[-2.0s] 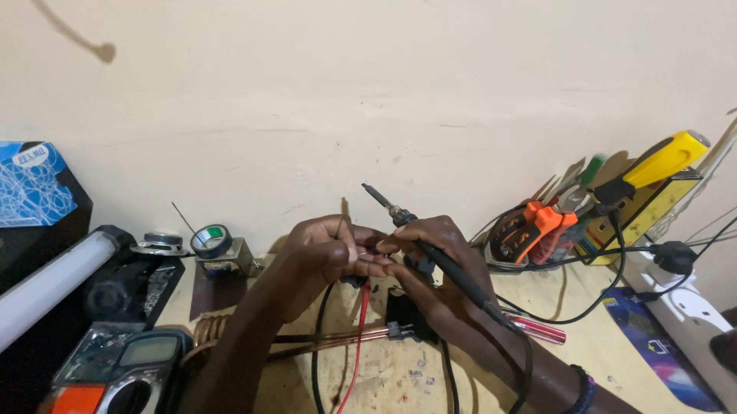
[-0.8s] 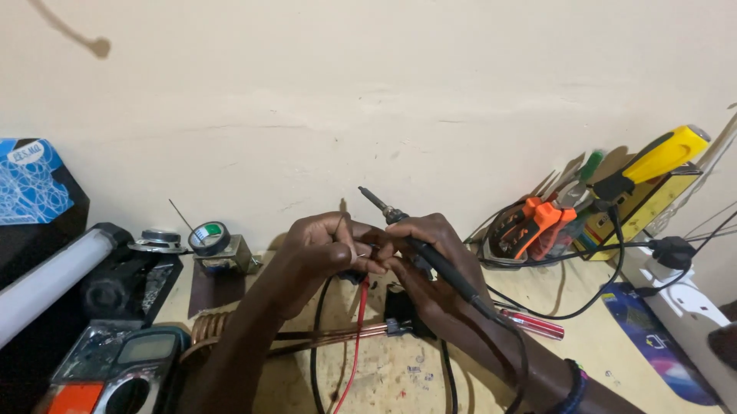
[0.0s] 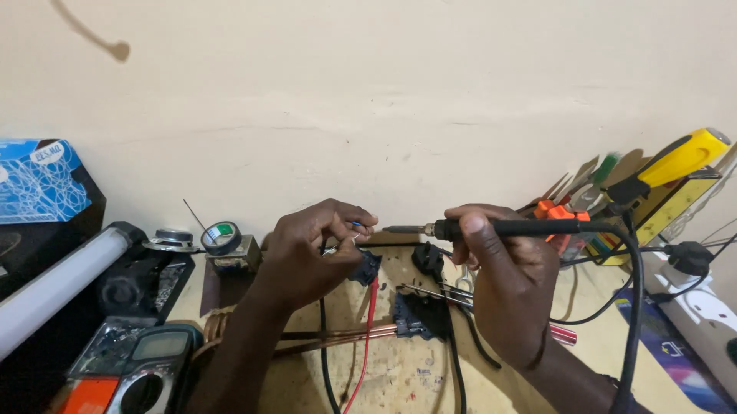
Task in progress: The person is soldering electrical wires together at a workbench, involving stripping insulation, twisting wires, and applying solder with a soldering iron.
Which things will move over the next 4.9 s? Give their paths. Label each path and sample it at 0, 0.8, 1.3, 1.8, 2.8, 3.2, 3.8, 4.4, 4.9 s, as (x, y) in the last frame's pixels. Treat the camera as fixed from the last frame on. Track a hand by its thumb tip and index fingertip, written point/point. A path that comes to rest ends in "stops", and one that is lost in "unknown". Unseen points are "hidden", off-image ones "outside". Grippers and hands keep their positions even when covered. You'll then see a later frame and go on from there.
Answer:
black soldering iron: (484, 229) (471, 226) (466, 227) (465, 224) (461, 223) stops
short blue wire: (357, 224) (363, 225) (363, 232) (367, 234) (369, 238) stops
piece of silver solder wire: (350, 239) (351, 245) (348, 248) (352, 250) stops
left hand: (359, 249)/(350, 250) (366, 249)/(377, 221) (363, 255)/(358, 256) (364, 258)/(363, 260) (373, 253)/(376, 247) (374, 255)/(380, 240) (376, 252)/(379, 242) (376, 253)/(382, 237) (379, 252)/(374, 247)
right hand: (476, 217)/(447, 221) (453, 220)/(437, 224) (447, 221)/(430, 235) (444, 216)/(432, 223) (437, 216)/(428, 222) (442, 215)/(431, 221) (438, 218)/(427, 222) stops

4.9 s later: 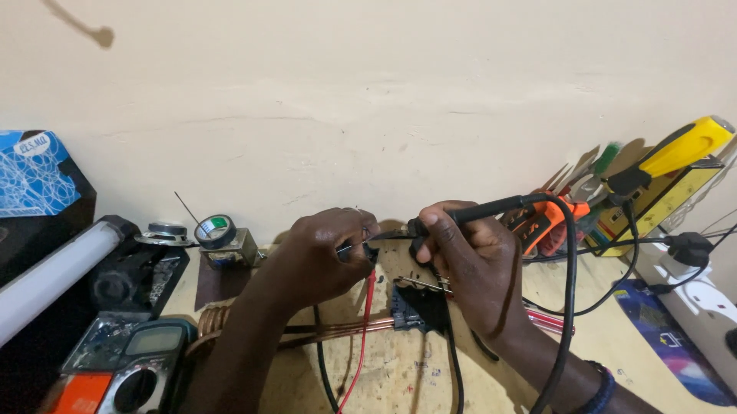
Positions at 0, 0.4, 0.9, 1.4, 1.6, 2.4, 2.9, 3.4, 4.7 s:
left hand: (376, 245)/(370, 239) (377, 247)/(376, 236) (372, 250)/(380, 230) (370, 251)/(379, 228) (372, 250)/(379, 225) (355, 244)/(374, 228) stops

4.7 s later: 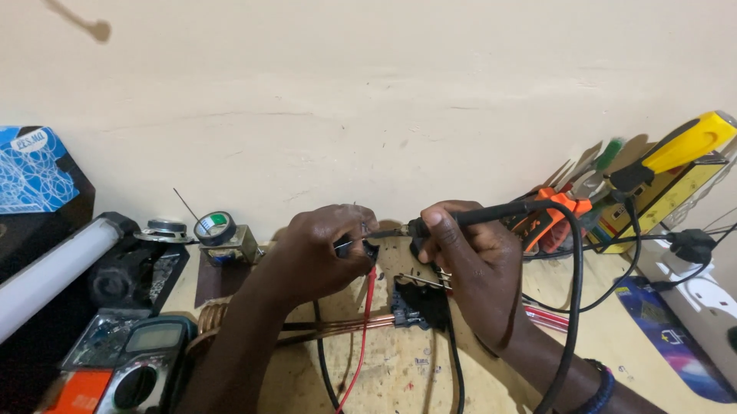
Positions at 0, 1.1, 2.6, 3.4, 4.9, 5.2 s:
black soldering iron: (456, 220) (477, 220) (466, 219) (450, 223) (446, 239) (444, 243)
short blue wire: (364, 228) (347, 209) (355, 219) (364, 234) (386, 239) (382, 241)
piece of silver solder wire: (347, 243) (341, 218) (336, 239) (339, 247) hidden hidden
left hand: (360, 246)/(373, 229) (336, 223)/(334, 227) (355, 249)/(345, 243) (367, 244)/(357, 253) (345, 210)/(354, 223) (348, 209)/(353, 221)
right hand: (435, 215)/(421, 219) (473, 211)/(448, 208) (455, 211)/(436, 220) (429, 235)/(419, 199) (411, 243)/(415, 218) (407, 248)/(411, 222)

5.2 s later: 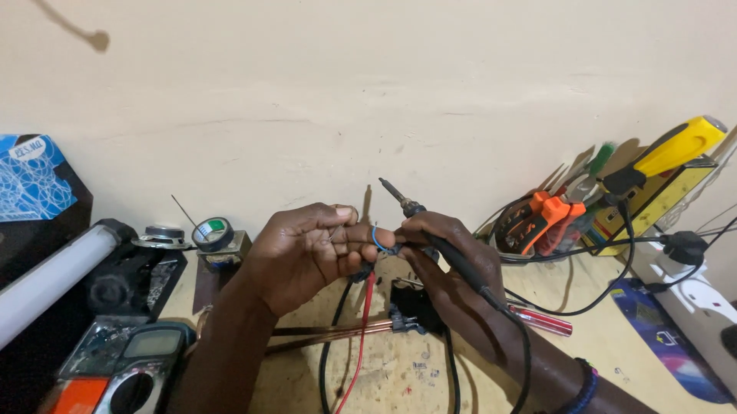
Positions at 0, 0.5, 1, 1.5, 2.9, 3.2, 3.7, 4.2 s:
black soldering iron: (441, 246) (463, 227) (458, 238) (434, 248) (422, 249) (455, 234) (468, 221) (457, 225)
short blue wire: (380, 245) (377, 235) (376, 242) (378, 245) (379, 239) (367, 217) (354, 225) (356, 228)
left hand: (346, 213)/(351, 225) (340, 219)/(342, 238) (359, 246)/(355, 247) (361, 246)/(359, 247) (360, 244)/(355, 244) (352, 242)/(346, 239) stops
right hand: (405, 251)/(408, 225) (439, 227)/(430, 206) (428, 244)/(418, 218) (403, 247)/(404, 234) (406, 247)/(384, 242) (433, 237)/(426, 220) (460, 210)/(442, 220) (444, 214)/(430, 243)

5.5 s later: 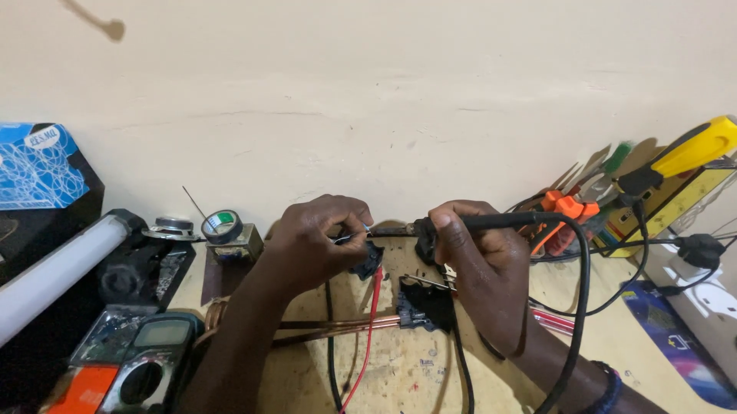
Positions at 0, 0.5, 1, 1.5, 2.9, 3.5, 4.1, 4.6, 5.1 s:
right hand: (444, 216)/(432, 251) (441, 216)/(429, 235) (442, 216)/(429, 230) (440, 216)/(425, 238) (441, 216)/(428, 231) (444, 215)/(430, 246) (441, 216)/(430, 252) (441, 216)/(426, 235) (442, 216)/(428, 234)

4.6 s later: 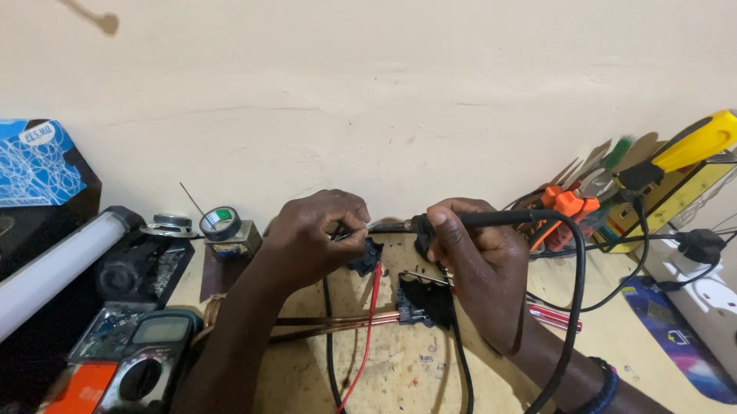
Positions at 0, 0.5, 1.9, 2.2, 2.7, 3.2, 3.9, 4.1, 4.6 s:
black soldering iron: (458, 220) (459, 220) (460, 220) (462, 220) (459, 220) (460, 220) (463, 205) (278, 213) (76, 288)
left hand: (360, 230)/(354, 234) (358, 234)/(359, 231) (359, 237)/(366, 217) (359, 235)/(366, 219) (357, 234)/(358, 227) (356, 237)/(364, 220) (357, 238)/(359, 234) (357, 232)/(359, 212) (364, 226)/(355, 238)
right hand: (440, 213)/(425, 232) (441, 213)/(427, 231) (442, 212)/(428, 244) (444, 214)/(427, 238) (442, 212)/(429, 228) (441, 213)/(428, 240) (452, 196)/(441, 195) (248, 232)/(244, 211) (82, 304)/(70, 278)

